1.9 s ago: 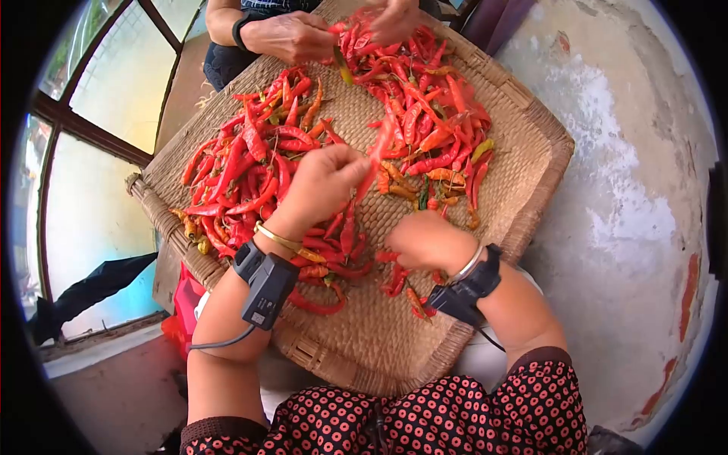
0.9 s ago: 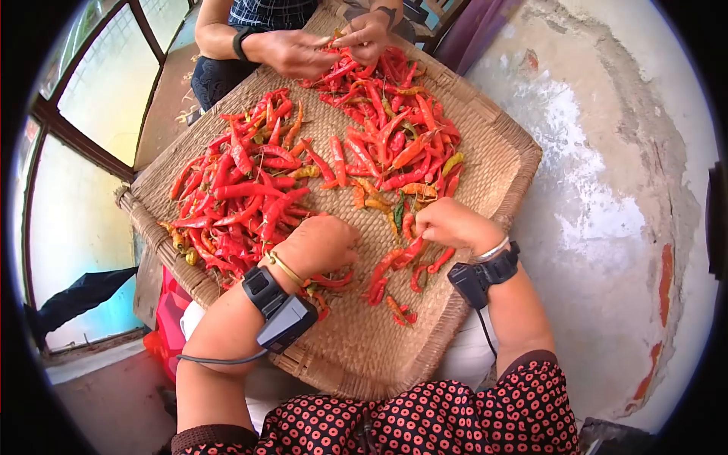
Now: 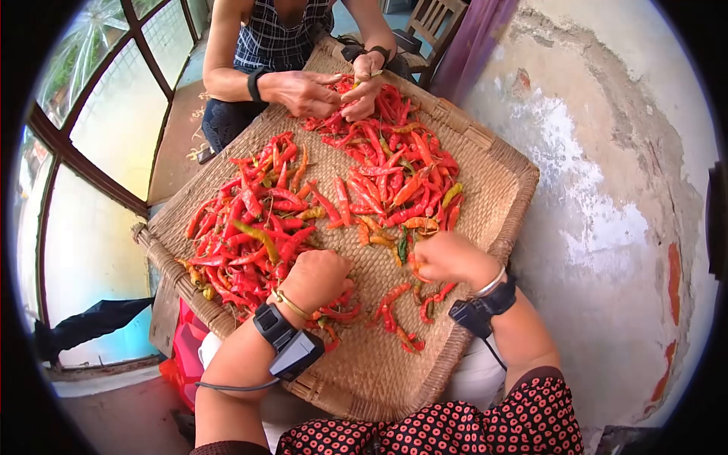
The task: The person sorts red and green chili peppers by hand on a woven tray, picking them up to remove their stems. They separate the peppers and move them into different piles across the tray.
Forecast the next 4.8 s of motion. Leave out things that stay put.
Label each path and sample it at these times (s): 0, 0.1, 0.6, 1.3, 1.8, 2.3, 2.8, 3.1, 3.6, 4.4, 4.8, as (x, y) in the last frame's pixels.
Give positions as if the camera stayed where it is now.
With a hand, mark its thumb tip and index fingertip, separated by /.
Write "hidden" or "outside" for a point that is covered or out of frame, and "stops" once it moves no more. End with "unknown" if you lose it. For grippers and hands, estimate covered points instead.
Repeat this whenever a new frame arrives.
orange-red chili pepper: hidden hidden hidden hidden hidden hidden hidden hidden hidden (356, 261) (364, 245)
left hand: (350, 285)/(335, 275) (348, 283)/(333, 275) (344, 285)/(327, 273) (303, 247)/(280, 217) (347, 269)/(351, 241) (357, 269)/(358, 241) (328, 256)/(319, 244) (331, 253)/(320, 252) (346, 255)/(341, 241) (345, 269)/(342, 261) (351, 271)/(339, 261)
right hand: (426, 267)/(426, 261) (416, 243)/(418, 232) (385, 273)/(381, 255) (388, 274)/(383, 254) (379, 267)/(367, 235) (382, 249)/(378, 239) (401, 209)/(401, 196) (379, 243)/(376, 224) (379, 247)/(369, 242) (359, 275)/(350, 256) (386, 236)/(385, 242)

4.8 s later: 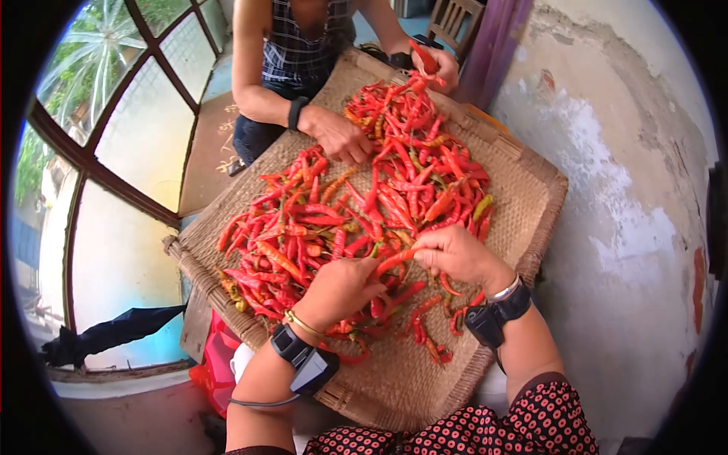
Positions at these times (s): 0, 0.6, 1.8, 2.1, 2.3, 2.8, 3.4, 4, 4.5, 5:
long red chili pepper: hidden hidden hidden hidden (400, 291) (409, 286) (420, 204) stops
olive-green chili pepper: hidden hidden hidden hidden hidden hidden hidden hidden (405, 252) (449, 199)
left hand: (382, 286)/(370, 276) (380, 271)/(380, 260) (392, 291)/(386, 278) (388, 302)/(381, 294) (384, 296)/(380, 291) (385, 286)/(386, 275) (394, 278)/(401, 266) (382, 264)/(385, 246) (405, 278)/(402, 233) (374, 291)/(354, 286)
right hand: (417, 253)/(415, 257) (414, 278)/(416, 269) (431, 209)/(437, 188) (416, 274)/(410, 258) (417, 283)/(406, 265) (434, 280)/(426, 268) (410, 286)/(402, 265) (422, 215)/(423, 189) (410, 258)/(407, 247) (436, 233)/(433, 216)

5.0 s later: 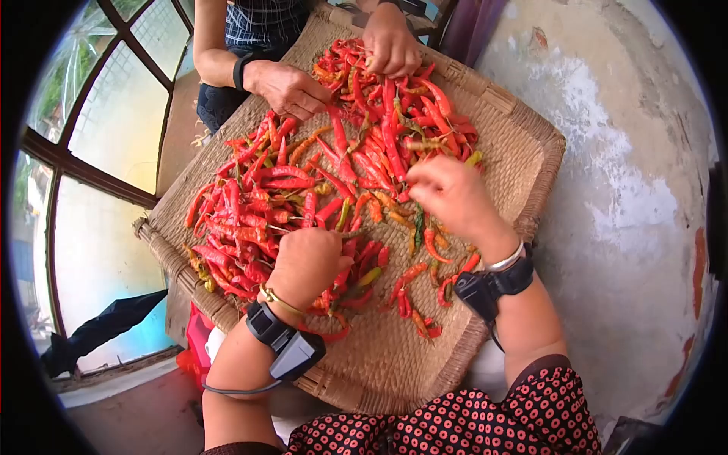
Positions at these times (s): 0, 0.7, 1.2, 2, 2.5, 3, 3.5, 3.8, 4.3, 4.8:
tapered red chili pepper: hidden hidden hidden hidden (387, 248) (467, 170) (472, 158) stops
left hand: (350, 260)/(328, 255) (370, 227)/(368, 216) (346, 241)/(342, 230) (354, 264)/(342, 259) (370, 264)/(363, 260) (378, 248)/(373, 248) (363, 265)/(347, 252) (352, 253)/(345, 231) (370, 266)/(371, 248) (353, 239)/(348, 229)
right hand: (417, 191)/(414, 172) (386, 244)/(393, 238) (389, 222)/(383, 199) (410, 277)/(410, 269) (392, 269)/(396, 253) (453, 182)/(461, 178) (409, 229)/(411, 214) (398, 279)/(390, 264) (402, 230)/(408, 218) (427, 195)/(438, 174)

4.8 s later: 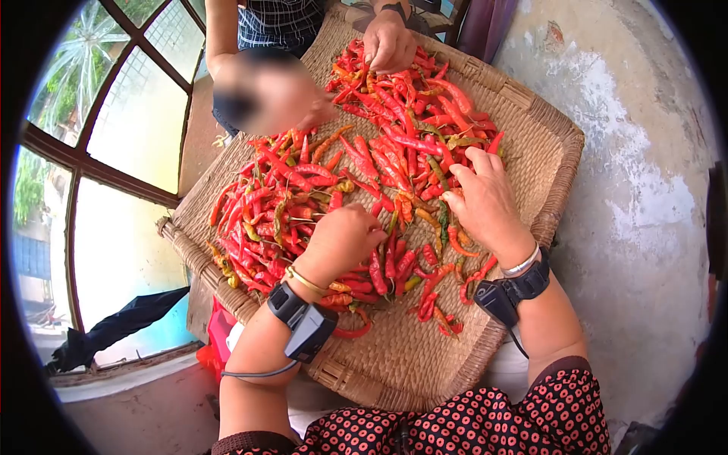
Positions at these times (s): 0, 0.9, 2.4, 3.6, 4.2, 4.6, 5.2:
red chili pepper: hidden hidden hidden (393, 136) (389, 196) (406, 210) (404, 207)
left hand: (376, 236)/(371, 226) (367, 218)/(374, 207) (403, 129)/(399, 148) (374, 145)/(376, 133) (375, 202)/(378, 190) (390, 211)/(395, 199) (366, 191)/(372, 178)
right hand: (449, 192)/(459, 171) (424, 222)/(431, 206) (446, 232)/(454, 222) (441, 222)/(448, 203) (454, 169)/(454, 154) (412, 217)/(403, 191) (433, 194)/(434, 163)

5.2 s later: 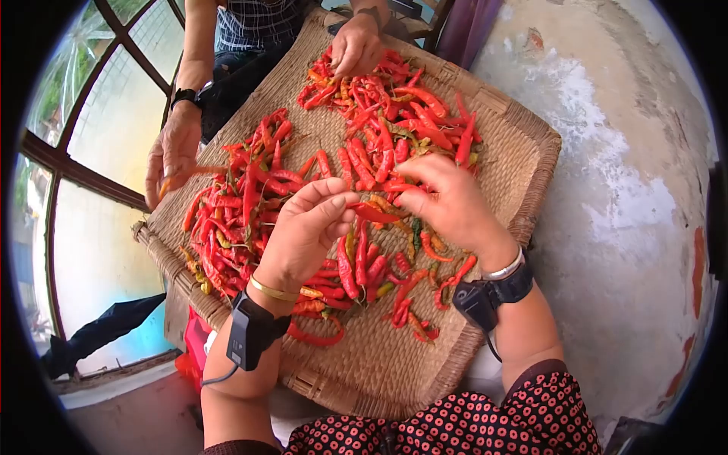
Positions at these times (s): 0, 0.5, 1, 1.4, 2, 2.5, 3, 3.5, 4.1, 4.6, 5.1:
yellow-green chili pepper: hidden hidden hidden (363, 214) (371, 134) (337, 140) (337, 140) (337, 140) (337, 140) hidden hidden
red chili pepper: hidden hidden hidden hidden (362, 232) (353, 222) (339, 183) (389, 230) hidden hidden hidden
left hand: (336, 197)/(342, 184) (353, 256)/(342, 241) (357, 261)/(349, 246) (357, 255)/(359, 236) (356, 261)/(336, 256) (343, 246)/(330, 248) (342, 217)/(329, 221) (378, 255)/(368, 251) (263, 234)/(246, 186) (340, 240)/(347, 217) (359, 234)/(366, 224)
right hand: (403, 200)/(405, 169) (421, 197)/(420, 192) (415, 175)/(414, 153) (388, 212)/(377, 192) (404, 162)/(398, 137) (392, 263)/(388, 251) (383, 186)/(382, 156) (375, 217)/(368, 193) (405, 168)/(407, 145) (376, 210)/(375, 192) (371, 236)/(367, 226)

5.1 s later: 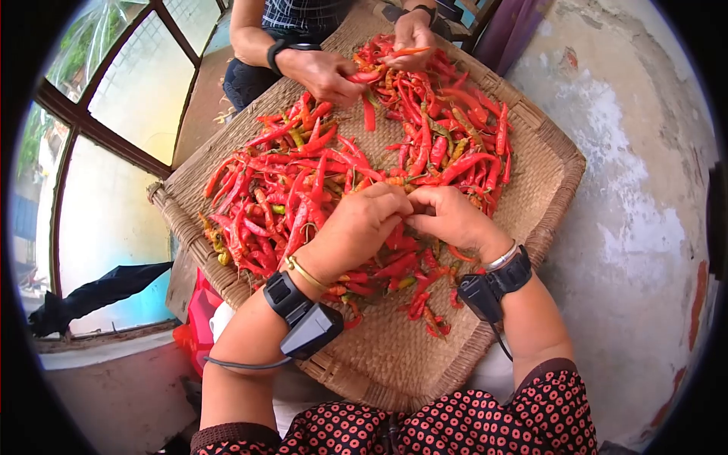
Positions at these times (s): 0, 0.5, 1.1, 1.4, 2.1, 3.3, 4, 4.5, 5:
long curved red chili pepper: (407, 207) (440, 147) (442, 176) hidden hidden hidden hidden hidden hidden
red chili pepper: hidden hidden (407, 210) (432, 199) (409, 203) hidden hidden hidden hidden
slender red chili pepper: hidden hidden hidden hidden hidden hidden (413, 229) (440, 224) hidden
left hand: (397, 220)/(407, 210) (387, 229)/(382, 204) (389, 232)/(388, 218) (382, 218)/(385, 211) (394, 218)/(400, 214) (378, 210)/(381, 199) (385, 162)/(374, 129) (429, 246)/(436, 243) (354, 142)/(367, 136)
right hand: (406, 224)/(402, 214) (479, 143)/(472, 142) (405, 227)/(422, 222) (436, 215)/(444, 214) (409, 215)/(418, 220) (425, 225)/(433, 221) (448, 264)/(445, 271) (501, 192)/(465, 207) (421, 206)/(414, 197)

